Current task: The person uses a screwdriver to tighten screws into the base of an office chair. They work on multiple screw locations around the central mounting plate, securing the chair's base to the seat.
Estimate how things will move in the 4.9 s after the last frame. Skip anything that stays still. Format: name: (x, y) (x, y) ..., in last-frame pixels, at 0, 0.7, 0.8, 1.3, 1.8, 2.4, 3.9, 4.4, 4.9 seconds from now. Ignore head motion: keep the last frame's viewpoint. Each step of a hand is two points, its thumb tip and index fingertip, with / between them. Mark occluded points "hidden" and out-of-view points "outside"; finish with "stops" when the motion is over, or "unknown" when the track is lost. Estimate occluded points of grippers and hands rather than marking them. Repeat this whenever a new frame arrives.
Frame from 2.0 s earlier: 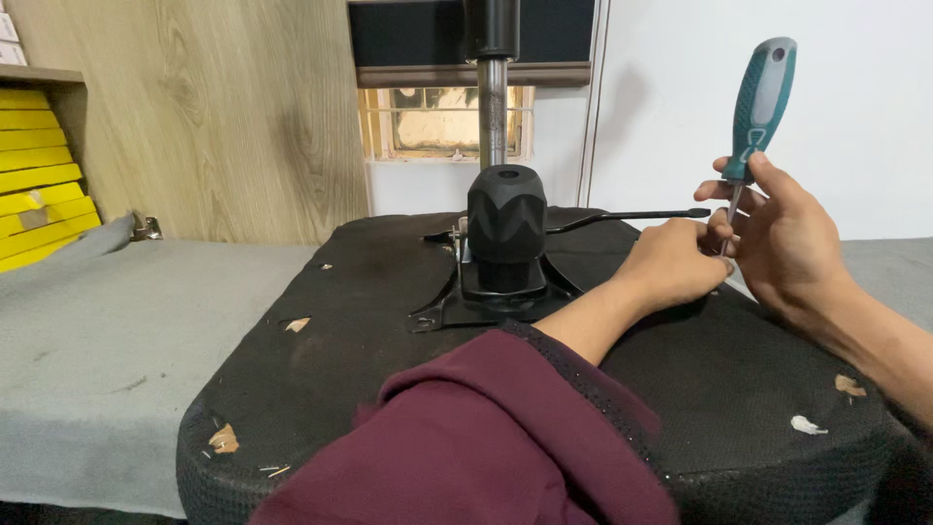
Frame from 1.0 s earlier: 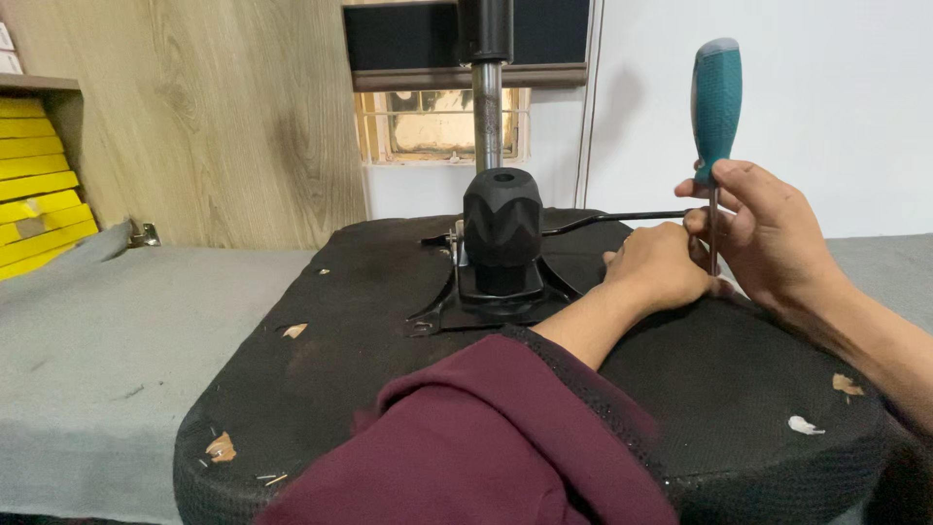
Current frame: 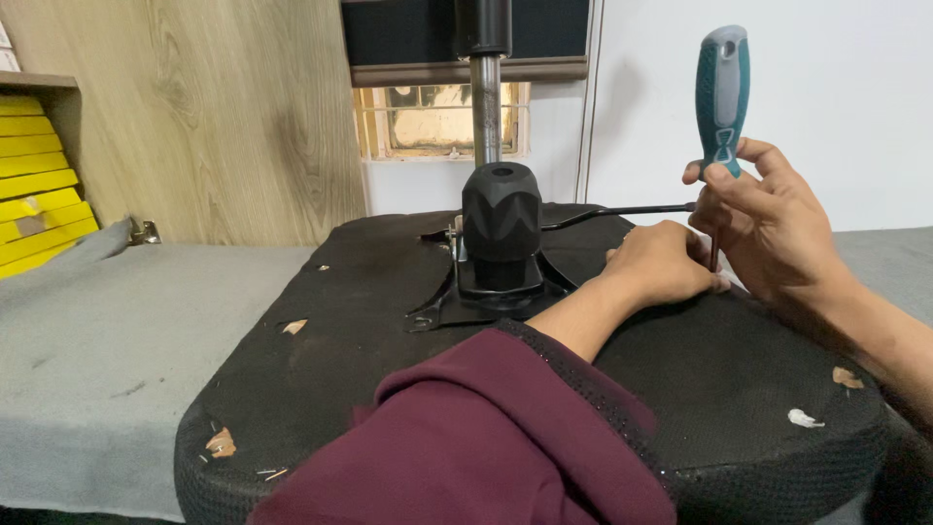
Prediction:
teal and grey screwdriver: (720, 146) (736, 145) (725, 150) (735, 150) (756, 143) (730, 146) (726, 148) (727, 147) (716, 152)
right hand: (717, 163)/(717, 144) (763, 142)/(704, 147) (741, 153)/(700, 168) (761, 144)/(719, 143) (713, 165)/(754, 146) (711, 176)/(743, 144) (698, 166)/(706, 146) (746, 147)/(718, 142) (735, 156)/(709, 151)

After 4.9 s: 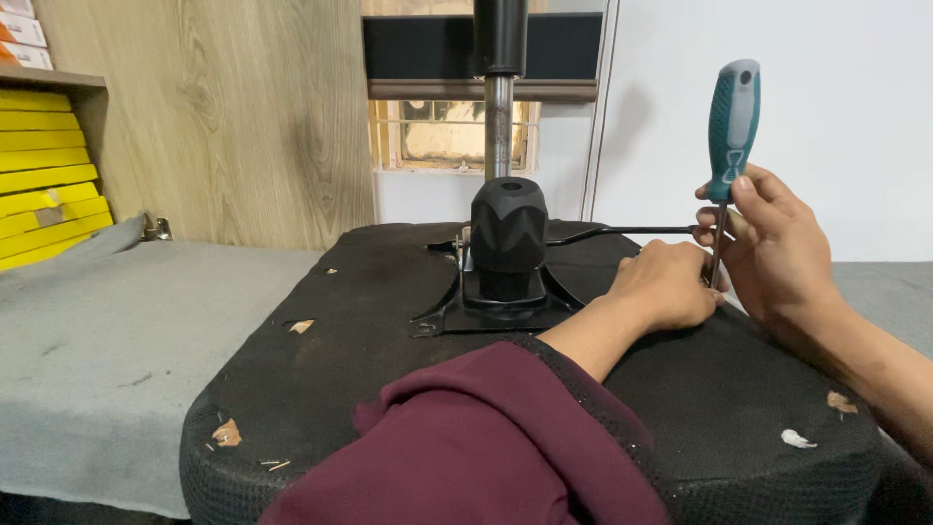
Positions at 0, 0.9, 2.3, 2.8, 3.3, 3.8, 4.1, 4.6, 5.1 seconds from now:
right hand: (745, 179)/(719, 173) (744, 176)/(713, 181) (737, 169)/(700, 174) (703, 191)/(694, 176) (713, 190)/(718, 172) (741, 176)/(705, 175) (708, 188)/(710, 169) (718, 187)/(727, 168) (743, 176)/(721, 168)

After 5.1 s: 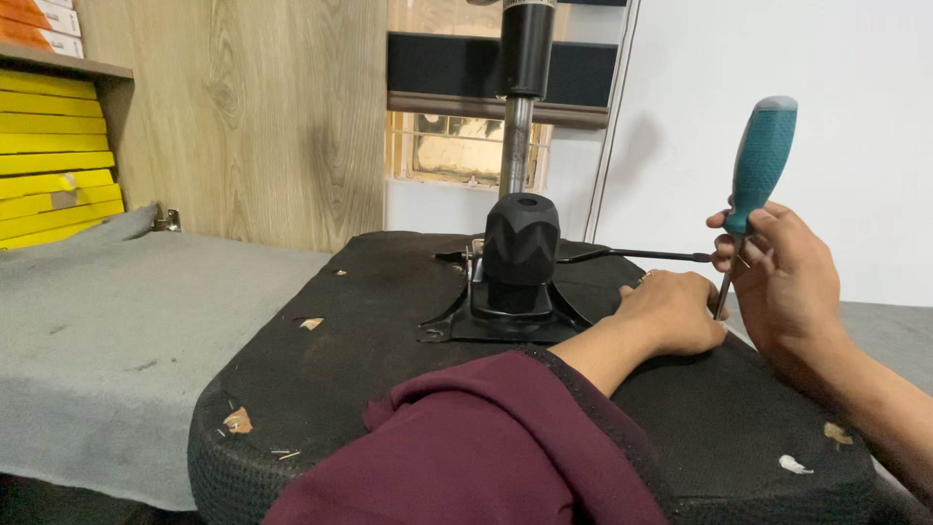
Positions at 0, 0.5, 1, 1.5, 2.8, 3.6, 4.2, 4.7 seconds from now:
teal and grey screwdriver: (746, 204) (743, 206) (741, 208) (735, 205) (730, 208) (727, 206) (738, 203) (741, 205)
right hand: (760, 213)/(738, 204) (761, 213)/(733, 201) (769, 215)/(727, 207) (734, 219)/(719, 205) (742, 213)/(715, 205) (731, 224)/(736, 216) (754, 208)/(737, 211) (762, 217)/(730, 204)

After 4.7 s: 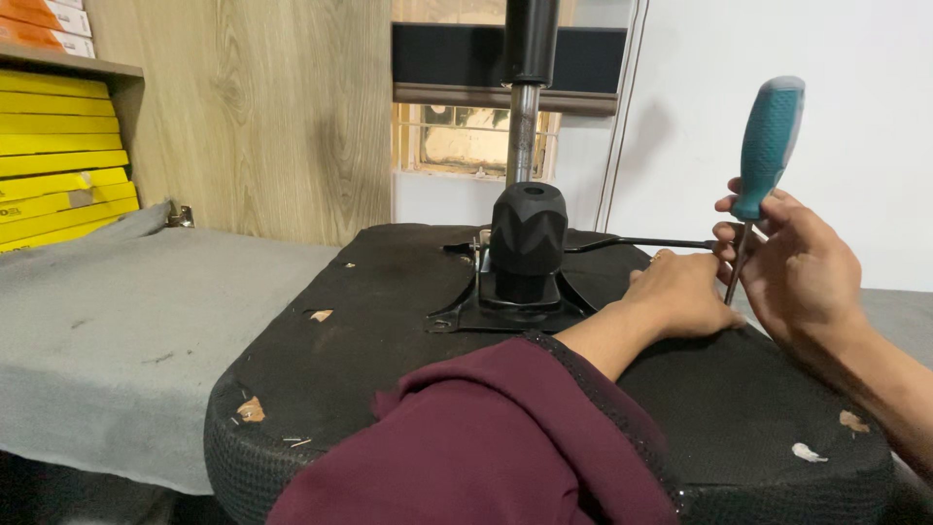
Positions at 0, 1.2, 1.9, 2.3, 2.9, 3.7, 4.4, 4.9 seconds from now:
teal and grey screwdriver: (754, 190) (758, 189) (748, 195) (762, 193) (742, 197) (765, 194) (777, 194) (770, 190)
left hand: (737, 324)/(724, 291) (745, 315)/(731, 301) (743, 323)/(721, 308) (744, 320)/(733, 301) (736, 319)/(721, 303) (744, 317)/(734, 305) (748, 303)/(730, 289) (740, 306)/(732, 291)
right hand: (776, 202)/(743, 189) (769, 199)/(746, 199) (762, 212)/(741, 199) (790, 197)/(738, 191) (758, 206)/(735, 189) (797, 188)/(740, 190) (792, 208)/(745, 186) (751, 204)/(749, 199)

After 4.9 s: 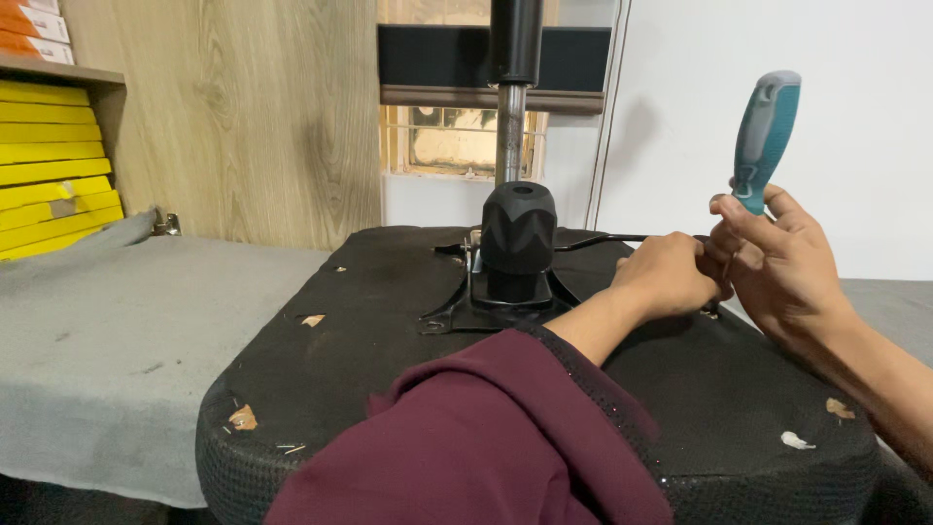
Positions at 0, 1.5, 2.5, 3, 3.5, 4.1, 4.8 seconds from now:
left hand: (725, 296)/(717, 282) (726, 298)/(713, 293) (738, 278)/(724, 278) (733, 283)/(720, 283) stops
right hand: (731, 195)/(729, 190) (761, 194)/(747, 183) (746, 190)/(727, 173) (758, 191)/(728, 184) (766, 189)/(738, 184) (726, 205)/(735, 183) (773, 191)/(739, 186)

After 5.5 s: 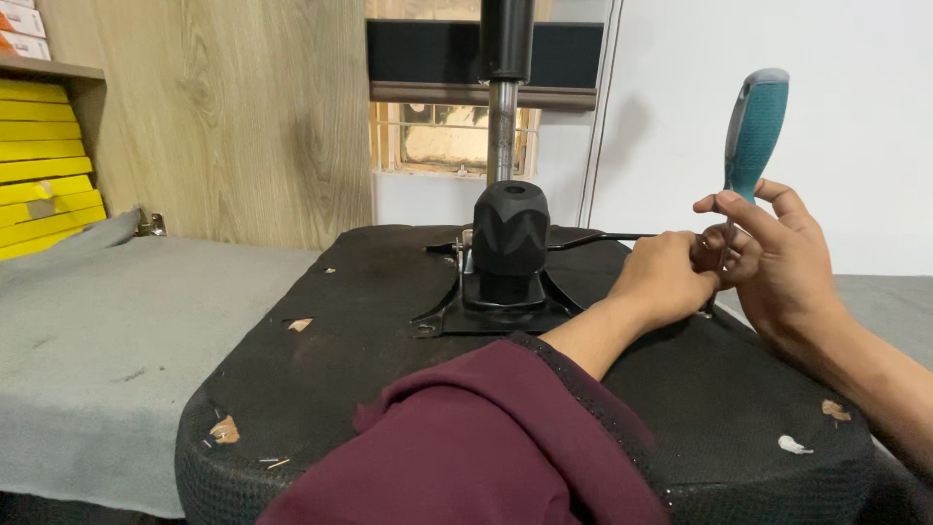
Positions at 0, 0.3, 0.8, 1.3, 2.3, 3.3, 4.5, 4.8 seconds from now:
right hand: (733, 198)/(736, 190) (755, 189)/(716, 188) (731, 198)/(734, 183) (740, 199)/(744, 192) (747, 194)/(712, 193) (754, 196)/(732, 191) (782, 174)/(727, 184) (745, 190)/(742, 196)

